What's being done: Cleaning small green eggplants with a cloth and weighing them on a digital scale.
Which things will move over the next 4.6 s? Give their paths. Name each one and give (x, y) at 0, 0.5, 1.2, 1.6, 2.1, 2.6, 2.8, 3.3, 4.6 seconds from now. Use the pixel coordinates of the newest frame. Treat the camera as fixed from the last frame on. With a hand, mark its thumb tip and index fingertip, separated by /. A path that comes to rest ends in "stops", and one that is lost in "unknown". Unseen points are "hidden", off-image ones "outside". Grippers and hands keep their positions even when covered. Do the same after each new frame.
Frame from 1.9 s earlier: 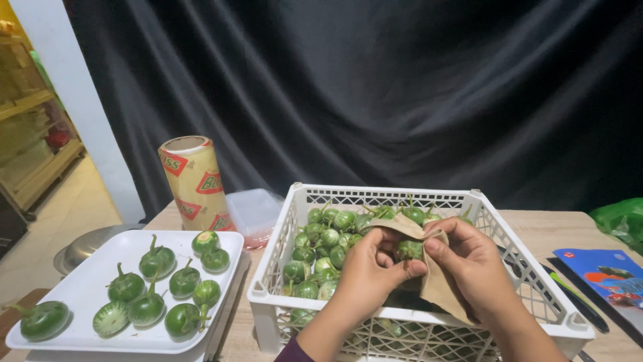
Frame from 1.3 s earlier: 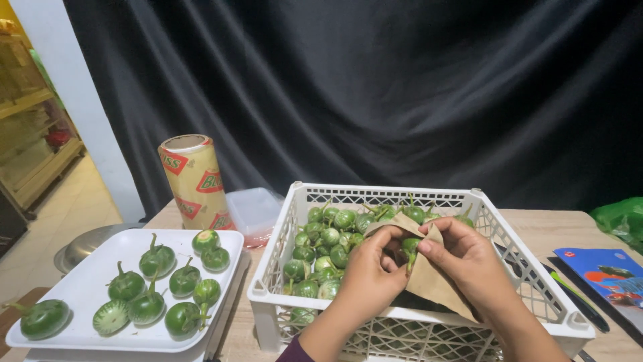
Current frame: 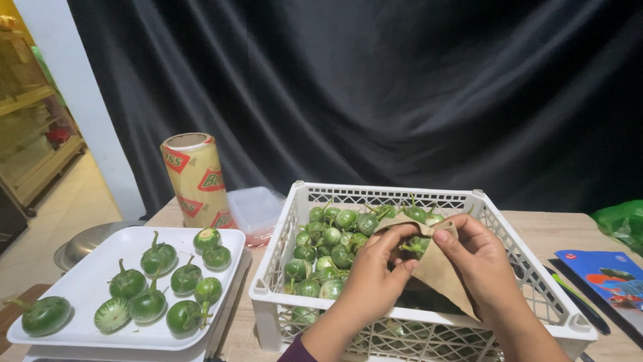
left hand: (412, 264)/(417, 229) (408, 261)/(415, 233) (417, 246)/(413, 236) (425, 257)/(409, 233) (415, 262)/(416, 238) (423, 259)/(417, 229) (416, 248)/(412, 237) (425, 254)/(405, 240) (416, 257)/(405, 247)
right hand: (435, 233)/(439, 235) (419, 244)/(418, 232) (428, 242)/(435, 236) (429, 237)/(432, 238) (435, 234)/(441, 238) (439, 231)/(442, 237) (433, 235)/(440, 235) (425, 238)/(424, 242) (426, 235)/(428, 243)

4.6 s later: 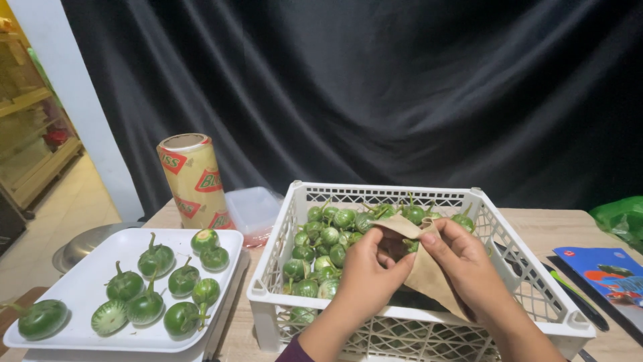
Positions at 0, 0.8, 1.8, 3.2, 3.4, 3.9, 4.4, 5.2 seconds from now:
tan cloth: (428, 269) (438, 269) (445, 265) (560, 225) (555, 228) (527, 237) (461, 248) (444, 256)
small round green eggplant: (412, 244) (414, 251) (426, 250) (74, 330) stops
left hand: (414, 256)/(403, 246) (424, 256)/(408, 236) (429, 264)/(420, 236) (208, 277)/(201, 257) (357, 264)/(355, 248) (400, 268)/(412, 255) (422, 245)/(413, 216) (413, 233)/(416, 214)
right hand: (424, 233)/(426, 242) (427, 232)/(431, 242) (442, 233)/(442, 228) (611, 198)/(578, 186) (605, 190)/(601, 198) (574, 192)/(572, 200) (480, 209)/(479, 211) (465, 219)/(450, 217)

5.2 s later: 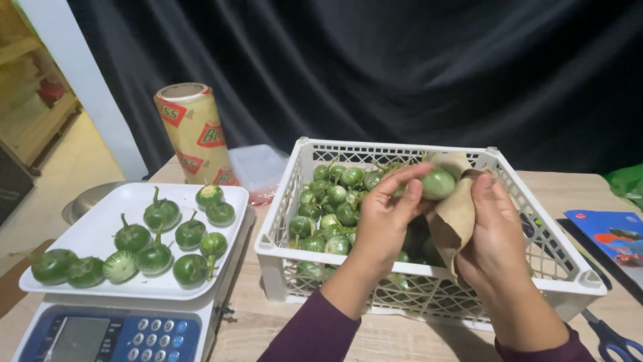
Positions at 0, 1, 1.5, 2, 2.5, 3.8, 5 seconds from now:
tan cloth: (454, 211) (439, 223) (444, 224) (442, 227) (449, 225) (444, 226) (451, 223)
small round green eggplant: (437, 184) (426, 189) (436, 194) (432, 197) (436, 194) (428, 192) (437, 199)
left hand: (425, 186)/(429, 167) (434, 196)/(418, 170) (442, 201)/(433, 168) (447, 208)/(436, 174) (426, 198)/(429, 175) (430, 197)/(420, 174) (442, 202)/(435, 172)
right hand: (480, 173)/(464, 171) (446, 179)/(440, 175) (459, 177)/(444, 182) (445, 184)/(438, 185) (457, 188)/(452, 177) (445, 195)/(451, 182) (457, 178)/(459, 173)

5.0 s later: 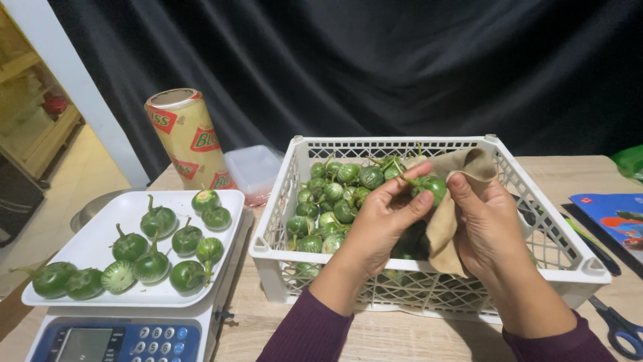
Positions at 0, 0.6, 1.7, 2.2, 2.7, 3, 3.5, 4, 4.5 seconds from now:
tan cloth: (446, 213) (429, 205) (446, 205) (434, 208) (440, 204) (438, 209) (440, 211) (440, 210) (435, 216)
small round green eggplant: (430, 190) (415, 177) (426, 183) (422, 182) (427, 181) (426, 183) (423, 184) stops
left hand: (434, 193)/(427, 162) (425, 191)/(409, 158) (434, 201)/(421, 154) (432, 199)/(426, 165) (424, 188)/(421, 165) (428, 192)/(424, 163) (410, 181)/(410, 166) (426, 189)/(412, 164) (440, 199)/(418, 161)
right hand: (450, 167)/(452, 162) (437, 181)/(436, 161) (451, 176)/(447, 173) (438, 174)/(434, 170) (446, 173)/(441, 175) (439, 175)/(436, 174) (440, 180)/(442, 175) (443, 175)/(444, 172) (434, 179)/(432, 168)

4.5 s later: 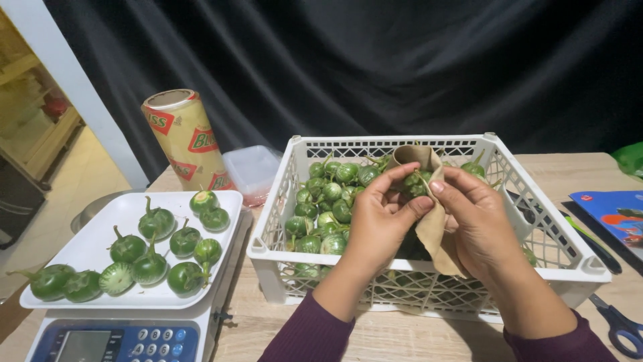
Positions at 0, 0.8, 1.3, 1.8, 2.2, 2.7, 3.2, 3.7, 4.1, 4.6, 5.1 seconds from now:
tan cloth: (433, 216) (422, 213) (430, 223) (421, 215) (422, 216) (418, 215) (433, 209) (440, 208) (436, 205) (429, 209) (439, 205)
small round green eggplant: (417, 185) (420, 172) (430, 179) (418, 174) (423, 175) (417, 178) (420, 180) (425, 182) (421, 186) (426, 180) (425, 186)
left hand: (438, 199)/(415, 161) (409, 179)/(409, 157) (425, 196)/(415, 165) (406, 178)/(405, 161) (414, 190)/(405, 166) (410, 182)/(400, 168) (422, 193)/(408, 170) (417, 187)/(403, 164) (407, 169)/(410, 176) (423, 191)/(413, 167) (409, 182)/(408, 164)
right hand: (432, 178)/(429, 167) (426, 178)/(428, 167) (421, 184)/(427, 165) (429, 191)/(419, 163) (418, 190)/(422, 159) (418, 186)/(412, 170) (432, 182)/(420, 179) (436, 178)/(430, 169) (435, 182)/(433, 175) (429, 180)/(425, 170) (438, 176)/(438, 183)

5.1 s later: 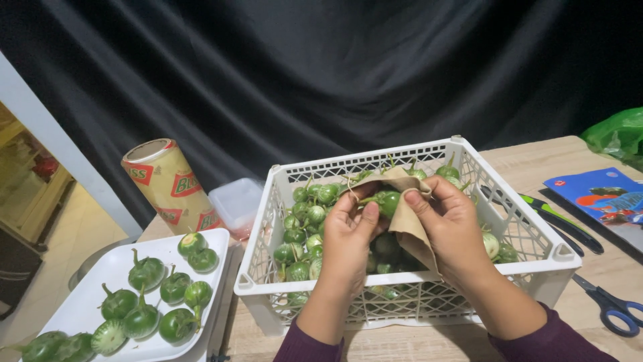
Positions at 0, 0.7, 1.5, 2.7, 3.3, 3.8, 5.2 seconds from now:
tan cloth: (410, 216) (421, 222) (437, 216) (436, 211) (430, 199) (425, 201) (401, 210)
small round green eggplant: (388, 203) (391, 205) (385, 215) (82, 315) stops
small round green eggplant: hidden hidden hidden hidden hidden (333, 193) (377, 196)
left hand: (378, 198)/(377, 181) (391, 207)/(386, 183) (377, 213)/(379, 194) (248, 207)/(218, 164) (338, 270)/(306, 260) (337, 198)/(321, 187) (391, 224)/(376, 187)
right hand: (404, 189)/(406, 196) (412, 184)/(410, 185) (432, 186)/(433, 177) (450, 178)/(451, 166) (450, 175)/(448, 174) (440, 171)/(434, 172) (400, 199)/(395, 183)

